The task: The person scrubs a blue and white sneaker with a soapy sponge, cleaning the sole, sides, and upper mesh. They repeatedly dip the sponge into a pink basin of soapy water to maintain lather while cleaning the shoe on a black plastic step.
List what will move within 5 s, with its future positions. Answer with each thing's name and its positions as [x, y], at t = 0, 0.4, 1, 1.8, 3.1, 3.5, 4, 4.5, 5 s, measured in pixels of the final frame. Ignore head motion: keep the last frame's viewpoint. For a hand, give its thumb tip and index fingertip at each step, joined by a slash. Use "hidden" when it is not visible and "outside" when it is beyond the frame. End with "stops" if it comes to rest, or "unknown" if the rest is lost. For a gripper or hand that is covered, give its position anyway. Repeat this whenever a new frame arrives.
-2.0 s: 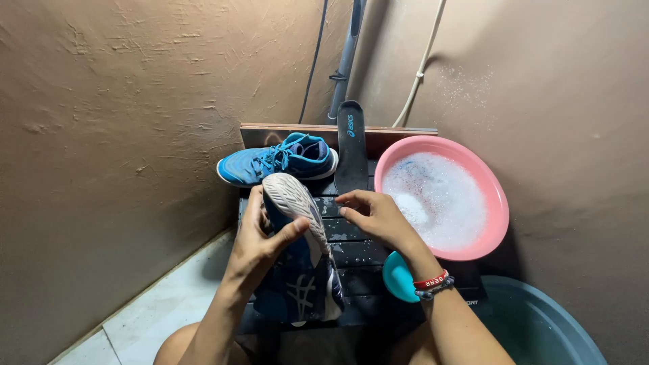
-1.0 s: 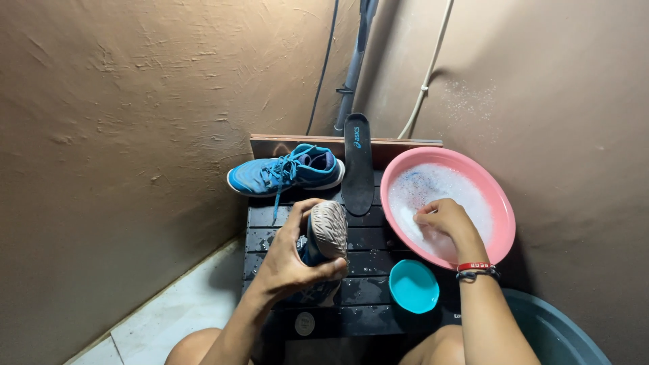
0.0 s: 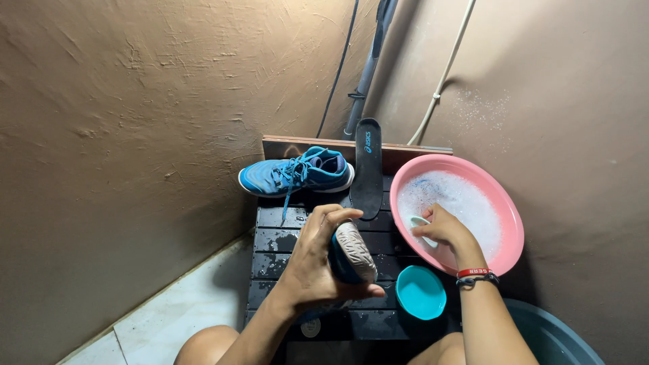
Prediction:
unlaced blue and white sneaker: [347, 259] [336, 254] [334, 247] [358, 300] [349, 279] [344, 283] [341, 276] [335, 291] [335, 275]
small pale mint scrubber: [424, 230] [431, 201] [436, 201] [423, 207] [363, 211] [350, 222] [348, 228] [321, 253] hidden
left hand: [380, 299]/[360, 214] [360, 248]/[336, 203] [326, 215]/[318, 177] [369, 235]/[362, 222] [382, 284]/[356, 257] [389, 307]/[365, 269] [390, 296]/[362, 265] [376, 315]/[366, 310] [392, 300]/[364, 254]
right hand: [414, 233]/[424, 220] [417, 216]/[435, 201] [423, 197]/[435, 201] [419, 200]/[421, 209] [354, 216]/[367, 216] [345, 230]/[365, 230] [339, 231]/[354, 229] [310, 263]/[326, 255] [339, 225]/[349, 226]

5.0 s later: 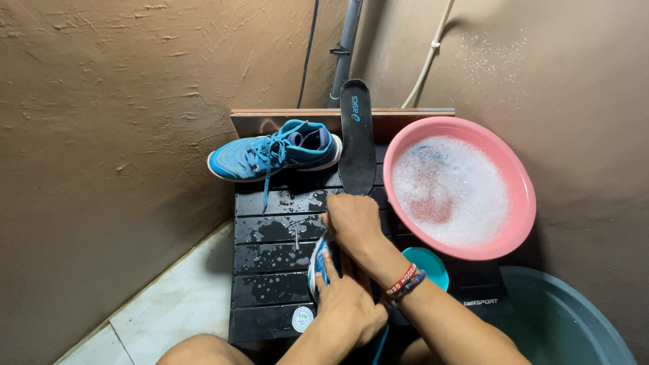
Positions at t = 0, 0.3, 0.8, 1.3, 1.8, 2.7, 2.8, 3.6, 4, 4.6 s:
unlaced blue and white sneaker: [324, 272] [322, 275] [321, 274] [334, 278] [335, 282] [324, 282] [330, 286] [347, 289] [349, 288] [339, 278]
small pale mint scrubber: hidden hidden hidden [297, 259] [295, 258] [300, 243] [292, 267] [342, 191] [353, 199] [346, 219]
left hand: [388, 297]/[356, 244] [386, 297]/[352, 244] [385, 341]/[369, 294] [385, 354]/[362, 308] [384, 305]/[352, 266] [388, 301]/[375, 254] [387, 302]/[374, 254] [371, 289]/[347, 263] [375, 289]/[337, 257] [388, 310]/[364, 274]
right hand: [326, 213]/[338, 214] [317, 217]/[332, 220] [317, 227]/[328, 221] [289, 267]/[303, 258] [280, 265]/[302, 260] [302, 237]/[311, 240] [279, 279]/[293, 267] [331, 179]/[350, 196] [341, 189]/[363, 204] [332, 219]/[361, 224]

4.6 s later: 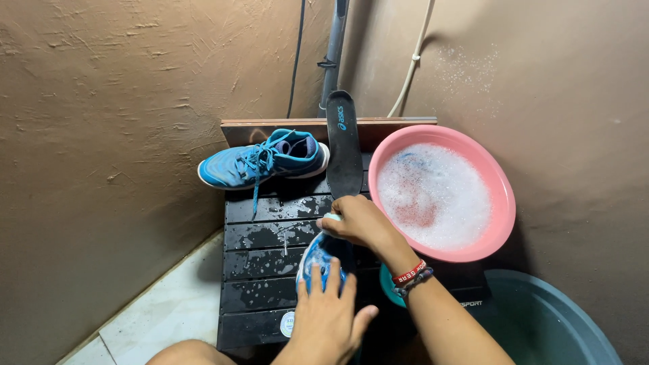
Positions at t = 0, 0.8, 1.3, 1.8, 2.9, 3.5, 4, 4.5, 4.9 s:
unlaced blue and white sneaker: [327, 279] [322, 290] [325, 285] [316, 266] [294, 265] [292, 264] [302, 263] stops
small pale mint scrubber: [333, 221] [320, 244] [327, 224] [410, 200] [338, 217] [323, 254] [321, 240] [320, 228] [319, 227]
left hand: [374, 309]/[352, 275] [355, 343]/[354, 298] [354, 340]/[341, 291] [306, 298]/[302, 263] [295, 267]/[290, 240] [294, 265]/[291, 241] [301, 263]/[295, 239] [296, 255]/[297, 242] [297, 256]/[300, 242]
right hand: [320, 222]/[347, 226] [313, 249]/[336, 254] [319, 218]/[333, 233] [399, 194]/[420, 209] [329, 225]/[341, 221] [321, 269]/[325, 256] [316, 252]/[323, 242] [315, 239]/[323, 232] [314, 241]/[322, 232]

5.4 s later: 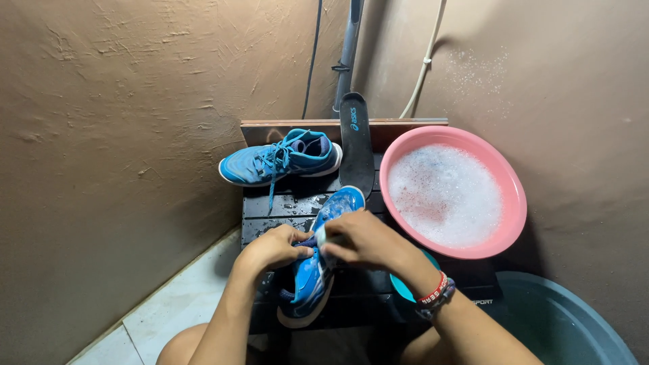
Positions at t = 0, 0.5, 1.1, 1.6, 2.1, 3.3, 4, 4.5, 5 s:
unlaced blue and white sneaker: [316, 260] [320, 259] [317, 263] [322, 264] [313, 250] [310, 245] [316, 241] [323, 245] [315, 244]
small pale mint scrubber: [326, 242] [314, 268] [310, 251] [313, 253] [336, 223] [323, 242] [356, 181] [420, 200] [355, 206]
left hand: [311, 253]/[312, 238] [308, 243]/[314, 240] [307, 245]/[316, 247] [310, 246]/[317, 247] [299, 240]/[300, 234] [310, 241]/[301, 230] [312, 238]/[309, 198] [320, 239]/[322, 202] [320, 245]/[319, 195]
right hand: [324, 250]/[330, 245] [310, 275]/[321, 271] [302, 257]/[314, 256] [304, 263]/[317, 263] [333, 236]/[340, 231] [325, 256]/[330, 250] [353, 180]/[359, 187] [412, 200]/[419, 204] [351, 223]/[357, 212]

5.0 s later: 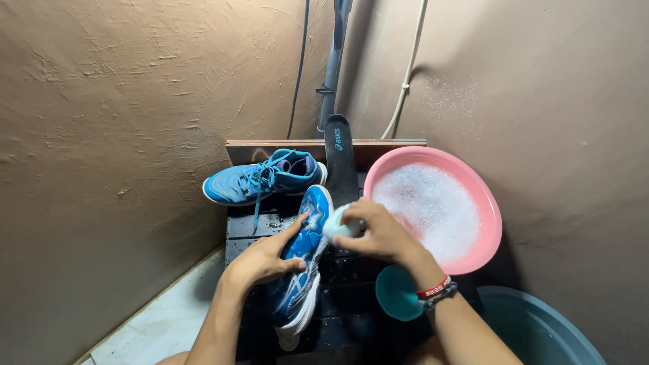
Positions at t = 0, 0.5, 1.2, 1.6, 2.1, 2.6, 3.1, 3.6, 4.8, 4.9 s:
small pale mint scrubber: [342, 223] [318, 243] [332, 211] [331, 199] [337, 206] [319, 240] [313, 257] [312, 257] [310, 262] [310, 266]
left hand: [307, 263]/[305, 212] [303, 261]/[304, 218] [303, 260]/[305, 218] [300, 265]/[309, 216] [303, 261]/[305, 215] [299, 256]/[294, 221] [299, 251]/[298, 220] [297, 255]/[302, 217] [291, 262]/[291, 219] [293, 259]/[294, 219]
right hand: [338, 240]/[344, 229] [316, 281]/[327, 264] [321, 219]/[339, 214] [320, 197]/[341, 207] [330, 201]/[347, 215] [308, 248]/[332, 249] [307, 270]/[324, 266] [308, 273]/[323, 266] [304, 274]/[323, 270] [303, 281]/[326, 275]

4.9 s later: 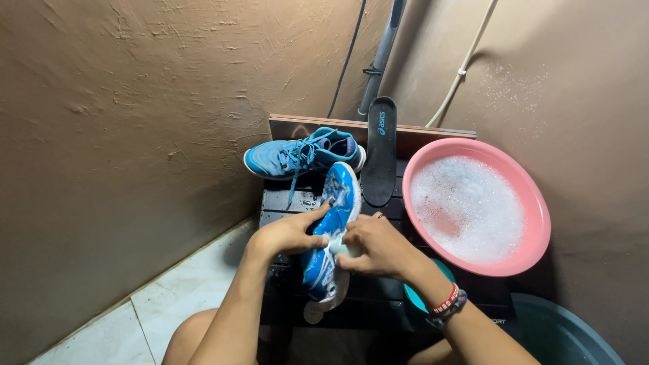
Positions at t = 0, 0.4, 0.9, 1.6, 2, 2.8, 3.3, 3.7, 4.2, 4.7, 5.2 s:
unlaced blue and white sneaker: [330, 235] [340, 233] [341, 232] [341, 234] [340, 236] [353, 242] [358, 239] [368, 242] [363, 245] [359, 253] [360, 255]
small pale mint scrubber: [343, 246] [339, 252] [332, 282] [343, 260] [359, 248] [403, 188] [443, 185] [420, 177] [439, 191] [356, 221] [356, 205]
left hand: [326, 238]/[329, 199] [334, 237]/[343, 200] [338, 230]/[343, 202] [337, 228]/[343, 205] [345, 232]/[342, 204] [365, 253]/[354, 207] [384, 272]/[372, 229] [394, 269]/[396, 249] [404, 275]/[409, 247] [417, 278]/[410, 249] [416, 277]/[410, 248]
right hand: [334, 260]/[357, 258] [327, 264]/[356, 262] [325, 291]/[352, 289] [335, 276]/[360, 269] [354, 259]/[383, 259] [393, 187]/[400, 202] [436, 182]/[452, 199] [408, 172]/[421, 182] [431, 187]/[436, 195] [344, 230]/[357, 224] [353, 220]/[358, 212]

